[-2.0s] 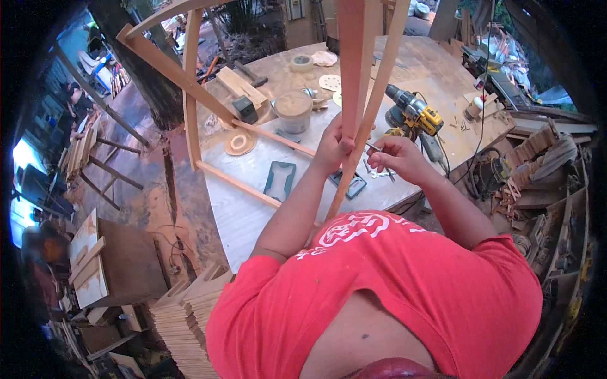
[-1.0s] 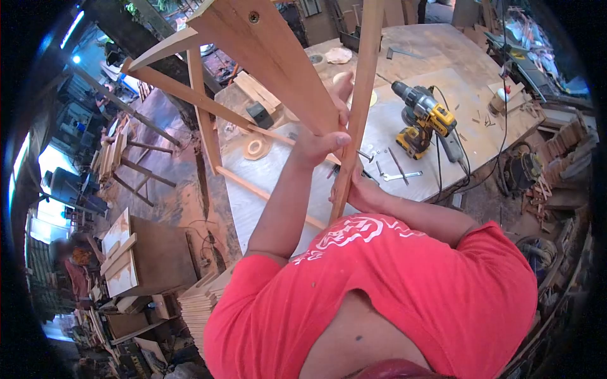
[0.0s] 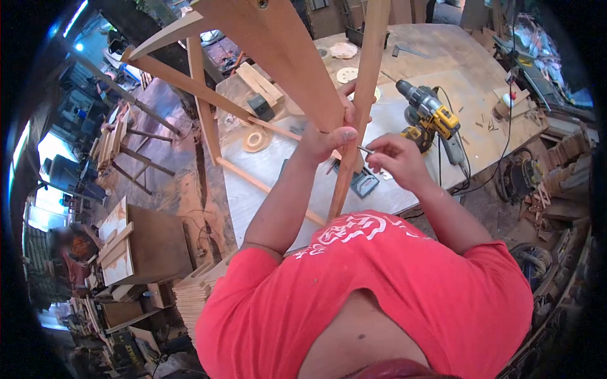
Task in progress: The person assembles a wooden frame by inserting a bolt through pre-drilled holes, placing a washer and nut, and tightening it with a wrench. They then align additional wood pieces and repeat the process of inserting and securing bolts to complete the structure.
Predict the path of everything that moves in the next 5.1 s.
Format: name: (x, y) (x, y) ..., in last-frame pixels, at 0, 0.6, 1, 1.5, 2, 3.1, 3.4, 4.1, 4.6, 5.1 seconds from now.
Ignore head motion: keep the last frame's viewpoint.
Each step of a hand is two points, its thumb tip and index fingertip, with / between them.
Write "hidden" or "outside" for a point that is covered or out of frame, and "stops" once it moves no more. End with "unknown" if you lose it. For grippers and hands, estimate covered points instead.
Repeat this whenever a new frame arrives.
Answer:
wooden folding frame: (270, 99) (272, 122) (285, 131) (293, 134) (304, 131) (265, 132) (254, 133) (257, 119) (254, 111) (258, 103)
steel bolt: (365, 150) (366, 149) (371, 145) hidden hidden hidden hidden hidden (350, 126) (350, 126)
left hand: (356, 134)/(349, 125) (356, 163)/(362, 120) (366, 154)/(372, 127) (388, 156)/(383, 135) (405, 153)/(393, 132) (334, 137)/(342, 105) (324, 78)/(305, 51) (333, 62)/(325, 55) (332, 63)/(325, 56) (329, 66)/(323, 62)
right hand: (373, 155)/(372, 148) (370, 156)/(370, 153) (373, 147)/(373, 148) (394, 147)/(391, 150) (408, 142)/(403, 141) (343, 87)/(335, 90) (343, 88)/(333, 90) (343, 85)/(332, 89) (379, 86)/(342, 93) (361, 74)/(334, 90)

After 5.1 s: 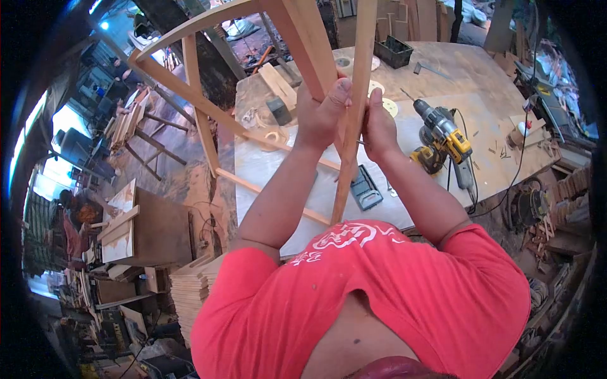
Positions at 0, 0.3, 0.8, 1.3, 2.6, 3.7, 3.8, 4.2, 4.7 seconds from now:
wooden folding frame: (275, 109) (274, 110) (272, 110) (267, 132) (293, 146) (264, 158) (275, 151) (256, 158) (228, 163)
steel bolt: (361, 143) (361, 141) (359, 141) (340, 150) hidden hidden hidden hidden (290, 214)
left hand: (348, 83)/(342, 77) (346, 80)/(342, 76) (346, 79)/(343, 79) (343, 91)/(341, 85) (351, 96)/(342, 78) (351, 127)/(347, 102) (345, 130)/(347, 111) (237, 174)/(250, 129) (301, 216)/(275, 198)
right hand: (379, 91)/(352, 104) (378, 91)/(347, 106) (378, 91)/(349, 104) (373, 89)/(352, 87) (369, 86)/(359, 88) (359, 152)/(352, 137) (355, 153)/(346, 138) (308, 197)/(297, 170) (305, 213)/(295, 186)

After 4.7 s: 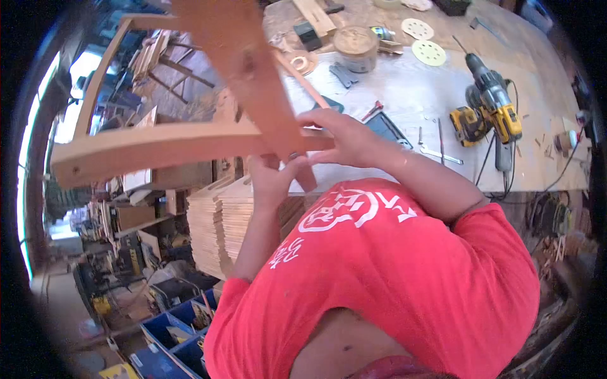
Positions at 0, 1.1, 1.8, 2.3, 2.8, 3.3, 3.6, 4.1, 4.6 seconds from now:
wooden folding frame: (223, 95) (198, 163) (193, 167) (191, 171) (242, 109) (239, 110) (198, 143) (185, 166) (184, 170)
steel bolt: (293, 155) hidden hidden hidden hidden hidden hidden (242, 178) hidden
small metal washer: hidden (397, 108) (240, 171) (239, 174) hidden hidden hidden hidden hidden
small metal nut: hidden hidden hidden hidden hidden (425, 115) (362, 113) (241, 171) (237, 172)
left hand: (305, 160)/(280, 135) (253, 203)/(233, 176) (234, 192)/(231, 179) (243, 188)/(236, 176) (251, 206)/(235, 179) (250, 205)/(234, 176) (253, 204)/(232, 177) (257, 204)/(234, 180) (228, 188)/(232, 174)
right hand: (309, 158)/(301, 125) (399, 108)/(401, 106) (245, 164)/(241, 168) (245, 169)/(239, 172) (322, 133)/(308, 128) (427, 117)/(425, 114) (366, 113)/(361, 111) (248, 169)/(241, 170) (243, 168)/(238, 170)

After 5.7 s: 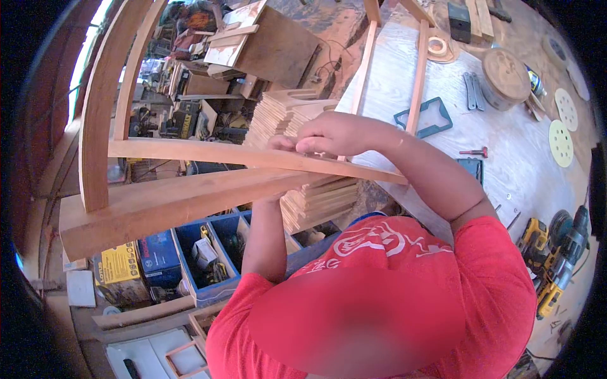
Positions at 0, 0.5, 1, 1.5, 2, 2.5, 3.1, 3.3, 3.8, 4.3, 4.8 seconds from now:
wooden folding frame: (247, 118) (246, 118) (245, 121) (245, 125) (245, 127) (246, 128) (249, 131) (250, 128) (248, 126) (240, 126) (259, 118)
left hand: (303, 192)/(289, 142) (302, 189)/(289, 143) (300, 192)/(290, 144) (298, 193)/(287, 144) (294, 193)/(288, 145) (299, 194)/(287, 146) (289, 192)/(285, 147) (286, 160)/(288, 147) (280, 158)/(289, 147) (296, 181)/(287, 148) (298, 192)/(292, 142)
right hand: (301, 149)/(305, 150) (311, 154)/(306, 151) (313, 155)/(302, 151) (310, 155)/(298, 150) (310, 154)/(303, 151) (298, 153)/(304, 154) (309, 155)/(302, 151) (303, 155)/(301, 154) (309, 135)/(311, 153) (304, 150)/(305, 152) (291, 152)/(299, 147)

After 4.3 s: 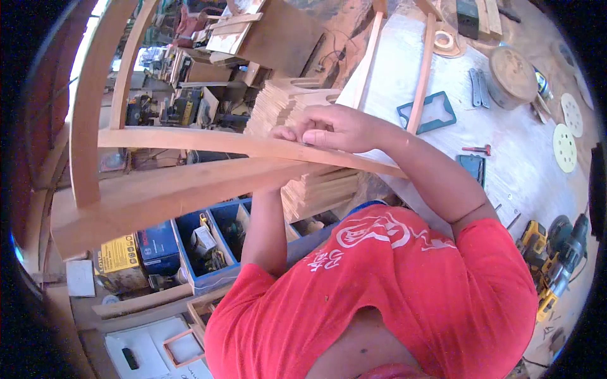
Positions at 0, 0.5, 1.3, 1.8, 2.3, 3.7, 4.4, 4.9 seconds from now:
wooden folding frame: (242, 114) (261, 106) (280, 72) (289, 66) (278, 96) (247, 102) (243, 102) (251, 106)
silver combination wrench: hidden hidden (460, 288) (484, 254) (496, 244) (354, 146) (292, 132) (332, 142)
left hand: (298, 170)/(289, 137) (299, 181)/(295, 131) (305, 171)/(302, 121) (302, 179)/(302, 130) (302, 181)/(301, 134) (302, 183)/(303, 130) (301, 174)/(285, 139) (306, 180)/(292, 137)
right hand: (306, 139)/(307, 142) (293, 141)/(301, 136) (300, 133)/(318, 132) (488, 240)/(491, 243) (497, 243)/(500, 238) (372, 147)/(376, 142) (273, 136)/(286, 133) (349, 139)/(358, 151)

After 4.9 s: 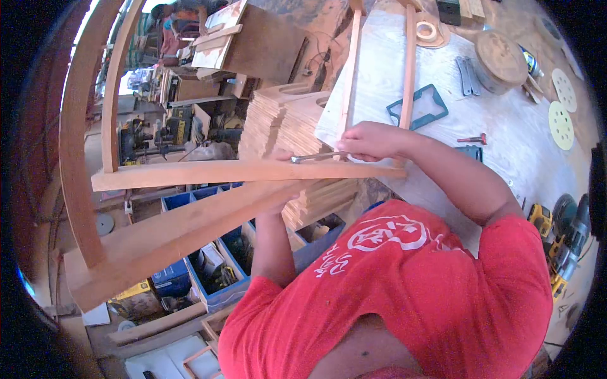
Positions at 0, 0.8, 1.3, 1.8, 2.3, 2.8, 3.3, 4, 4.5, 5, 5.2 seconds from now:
wooden folding frame: (237, 128) (239, 140) (241, 141) (234, 137) (233, 130) (233, 127) (234, 129) (231, 125) (233, 126) (233, 123) (231, 128)
silver combination wrench: (322, 155) (283, 149) (335, 152) (257, 144) (325, 158) (276, 153) (308, 149) (306, 146) (304, 144) (350, 146) hidden
left hand: (302, 195)/(283, 153) (297, 200)/(285, 161) (281, 182)/(279, 152) (303, 196)/(280, 153) (305, 191)/(286, 154) (300, 195)/(282, 159) (302, 193)/(280, 155) (302, 186)/(284, 158) (308, 192)/(286, 154) stops
right hand: (340, 148)/(351, 159) (265, 147)/(272, 148) (370, 157)/(372, 156) (222, 135)/(226, 125) (346, 145)/(353, 158) (220, 152)/(225, 139) (307, 140)/(317, 145) (235, 142)/(250, 130) (299, 140)/(311, 146) (379, 158)/(379, 153) (303, 149)/(298, 136)

